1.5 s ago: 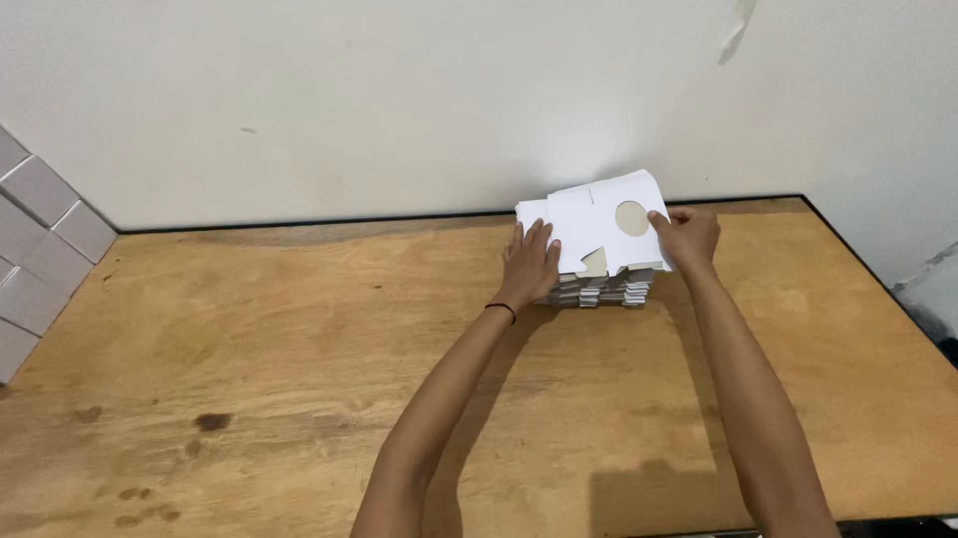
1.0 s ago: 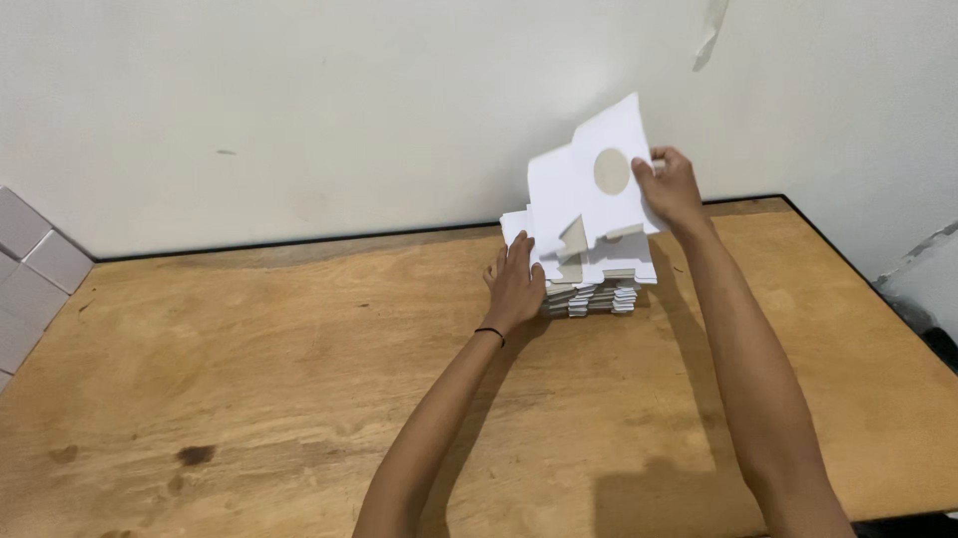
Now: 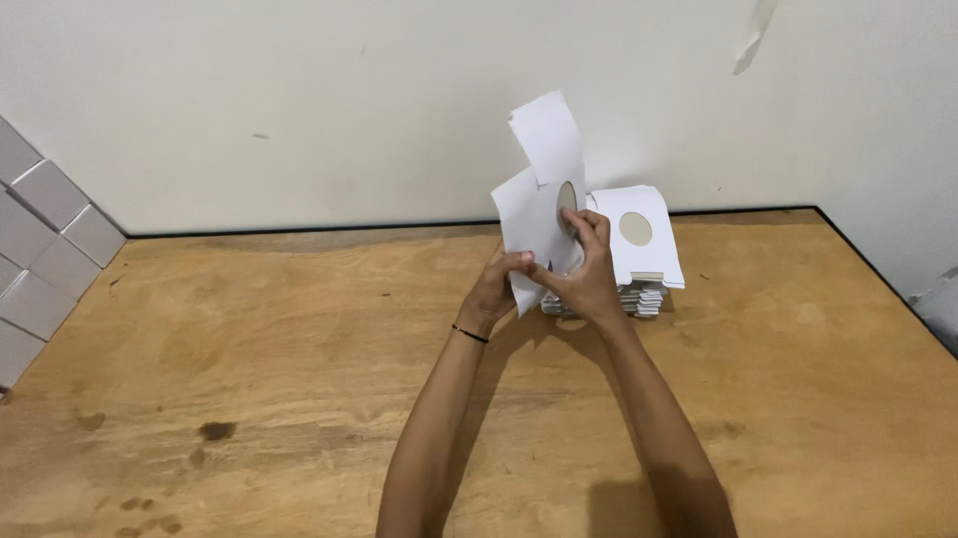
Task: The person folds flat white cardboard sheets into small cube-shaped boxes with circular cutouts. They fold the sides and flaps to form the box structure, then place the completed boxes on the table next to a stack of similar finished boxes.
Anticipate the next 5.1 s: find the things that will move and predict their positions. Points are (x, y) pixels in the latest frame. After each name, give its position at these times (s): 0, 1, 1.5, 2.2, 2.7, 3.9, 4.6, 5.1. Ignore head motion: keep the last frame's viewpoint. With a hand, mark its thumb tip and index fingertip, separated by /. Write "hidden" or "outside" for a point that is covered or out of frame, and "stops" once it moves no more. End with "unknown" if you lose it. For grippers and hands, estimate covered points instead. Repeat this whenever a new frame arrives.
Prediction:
white cardboard box with round cutout: (542, 214) (564, 232) (573, 235) (528, 257) (544, 258) (555, 249) (584, 203) (579, 205)
left hand: (533, 254)/(536, 225) (550, 275)/(541, 223) (492, 223)/(514, 251) (512, 207)/(536, 226) (516, 222)/(531, 242) (531, 197)/(525, 224) (596, 278)/(557, 192) (580, 265)/(543, 220)
right hand: (523, 270)/(565, 211) (568, 309)/(571, 247) (620, 219)/(602, 246) (565, 320)/(552, 236) (555, 299)/(563, 222) (596, 274)/(593, 254) (616, 212)/(614, 208) (620, 222)/(644, 207)

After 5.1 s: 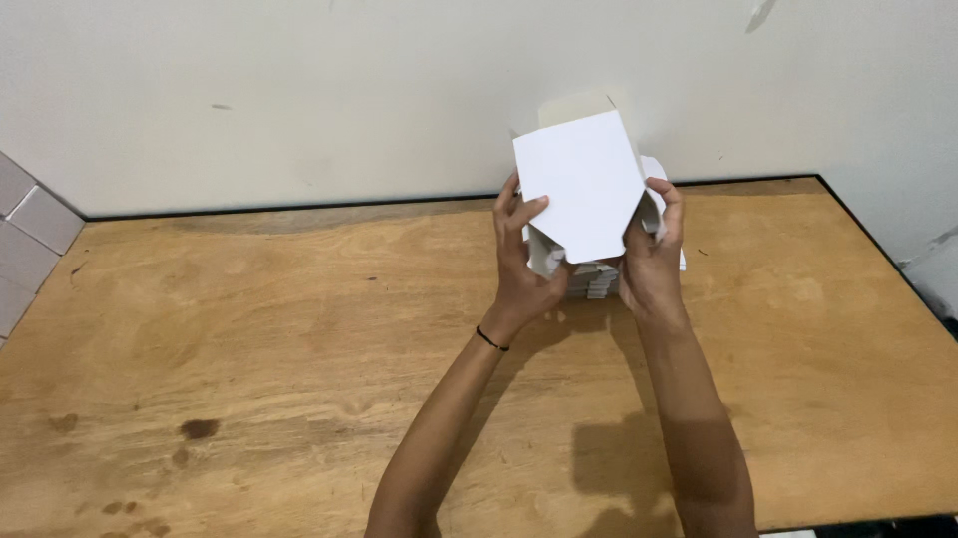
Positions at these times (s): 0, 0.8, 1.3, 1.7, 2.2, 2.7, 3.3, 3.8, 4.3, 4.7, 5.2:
white cardboard box with round cutout: (581, 182) (574, 185) (591, 196) (605, 215) (597, 205) (542, 179) (539, 207) (566, 226) (559, 223) (576, 232) (589, 244)
left hand: (582, 249)/(542, 202) (552, 220)/(503, 183) (558, 264)/(533, 203) (591, 257)/(560, 203) (580, 262)/(548, 210) (515, 218)/(488, 184) (531, 199)/(505, 178) (557, 206)/(540, 190) (536, 195)/(525, 184) (557, 207)/(534, 183) (567, 235)/(570, 186)
right hand: (625, 200)/(650, 182) (586, 235)/(619, 192) (576, 242)/(617, 186) (605, 268)/(636, 220) (568, 247)/(603, 192) (557, 252)/(589, 196) (608, 209)/(586, 179) (593, 215)/(596, 194) (587, 216)/(605, 185) (596, 223)/(595, 188) (608, 225)/(599, 224)

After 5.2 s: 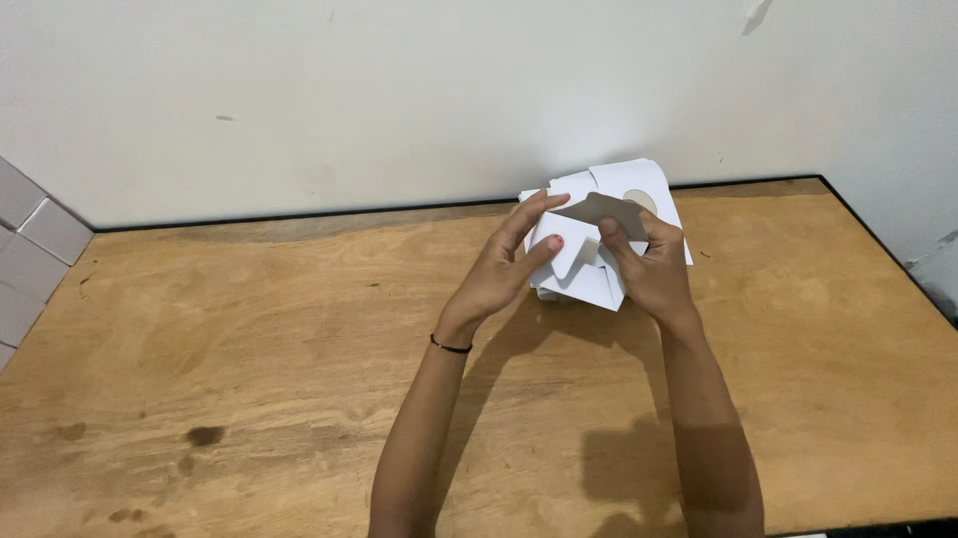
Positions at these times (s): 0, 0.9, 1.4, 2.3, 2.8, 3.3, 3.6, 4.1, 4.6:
white cardboard box with round cutout: (587, 250) (579, 251) (584, 246) (581, 210) (572, 234) (570, 240) (564, 246) (571, 245) (579, 236)
left hand: (563, 241)/(567, 193) (545, 231)/(538, 190) (554, 227)/(547, 191) (548, 229)/(500, 193) (548, 227)/(517, 177) (548, 232)/(535, 190) (551, 235)/(534, 192) (546, 229)/(544, 199) (559, 233)/(540, 190)
right hand: (605, 230)/(597, 229) (591, 222)/(584, 218) (606, 217)/(594, 211) (632, 220)/(621, 200) (631, 247)/(630, 185) (595, 254)/(624, 250) (578, 268)/(584, 243) (569, 260)/(603, 216) (577, 256)/(603, 194)

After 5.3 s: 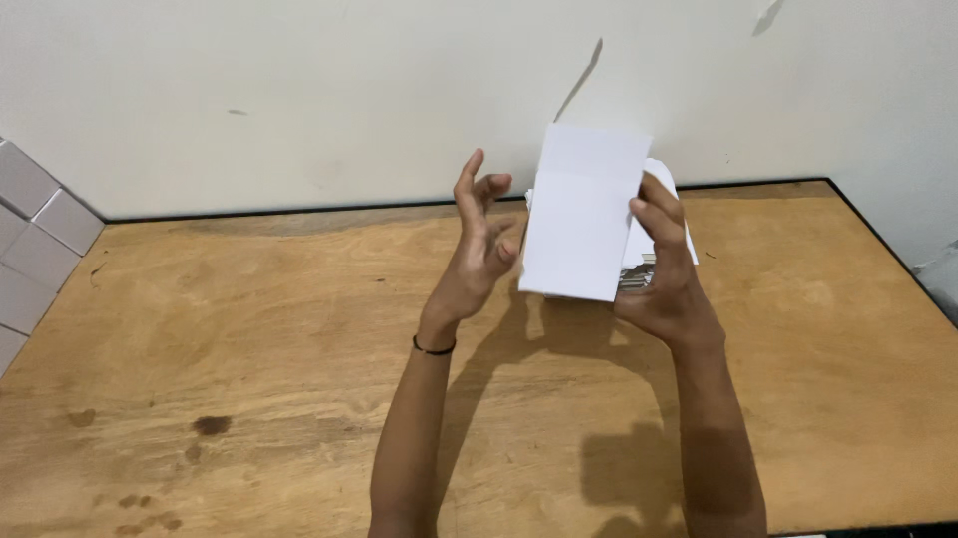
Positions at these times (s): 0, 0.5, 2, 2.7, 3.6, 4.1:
white cardboard box with round cutout: (584, 211) (554, 257) (560, 242) (563, 306) (565, 329) (549, 311)
left hand: (511, 253)/(479, 152) (533, 301)/(478, 159) (559, 301)/(511, 157) (529, 353)/(564, 215) (520, 370)/(584, 252) (504, 355)/(560, 223)
right hand: (577, 288)/(638, 203) (562, 325)/(577, 232) (548, 289)/(555, 275) (594, 255)/(597, 251) (601, 289)/(601, 278) (601, 281)/(600, 283)

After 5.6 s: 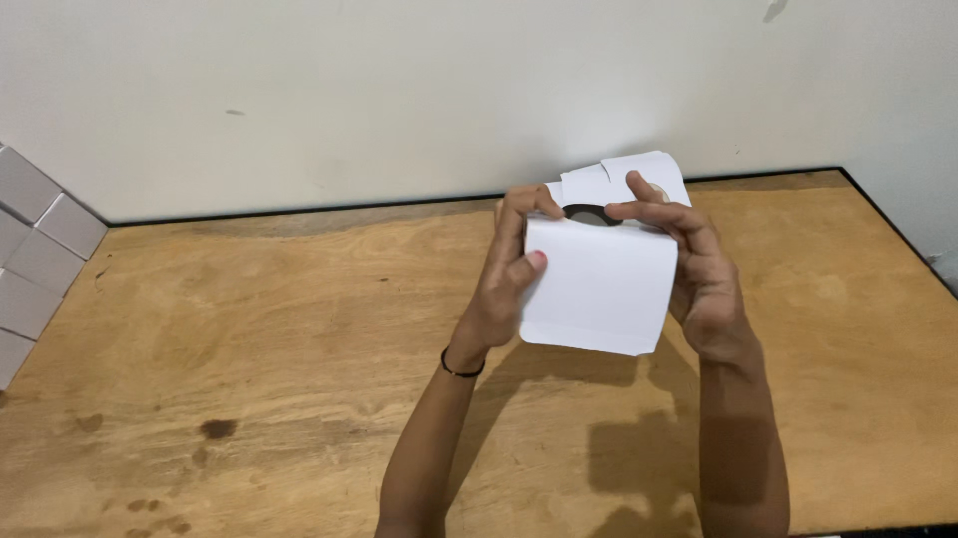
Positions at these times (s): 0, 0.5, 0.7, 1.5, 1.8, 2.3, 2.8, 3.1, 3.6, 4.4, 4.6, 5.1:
white cardboard box with round cutout: (596, 279) (598, 274) (593, 274) (571, 271) (575, 273) (592, 285) (582, 278) (570, 275) (570, 276) (591, 276) stops
left hand: (538, 257)/(559, 213) (590, 281)/(590, 260) (589, 287)/(586, 269) (540, 253)/(545, 266) (530, 242)/(529, 263) (552, 281)/(550, 201) (568, 299)/(584, 241) (557, 279)/(579, 232) (555, 273)/(571, 240) (554, 241)/(565, 231) (564, 243)/(569, 228) (540, 230)/(560, 226)
right hand: (652, 299)/(648, 227) (612, 283)/(620, 260) (597, 283)/(605, 273) (645, 261)/(616, 267) (654, 259)/(596, 246) (669, 228)/(610, 225) (635, 229)/(609, 203) (592, 303)/(575, 238) (586, 294)/(571, 248) (629, 258)/(618, 240) (631, 267)/(612, 241) (646, 276)/(613, 233)

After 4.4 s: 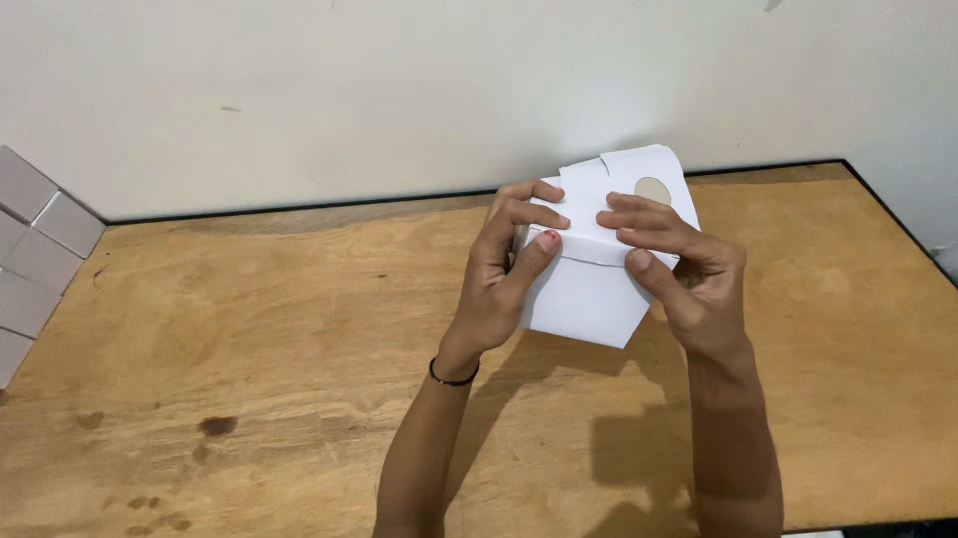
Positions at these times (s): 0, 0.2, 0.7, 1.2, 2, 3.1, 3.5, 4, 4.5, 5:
white cardboard box with round cutout: (590, 272) (589, 269) (586, 271) (590, 274) (596, 292) (580, 302) (581, 272) (578, 266) (587, 200) (560, 205)
left hand: (551, 237)/(563, 227) (562, 239)/(567, 223) (537, 226)/(557, 222) (577, 254)/(571, 229) (603, 294)/(592, 207) (608, 332)/(590, 201) (565, 255)/(554, 225) (547, 233)/(543, 230) (607, 286)/(523, 145) (506, 219)/(490, 162)
right hand: (628, 254)/(617, 235) (630, 263)/(610, 236) (645, 272)/(611, 229) (604, 276)/(608, 240) (611, 272)/(606, 243) (584, 287)/(580, 278) (628, 264)/(632, 232) (613, 274)/(625, 199) (596, 260)/(665, 170) (602, 217)/(607, 173)

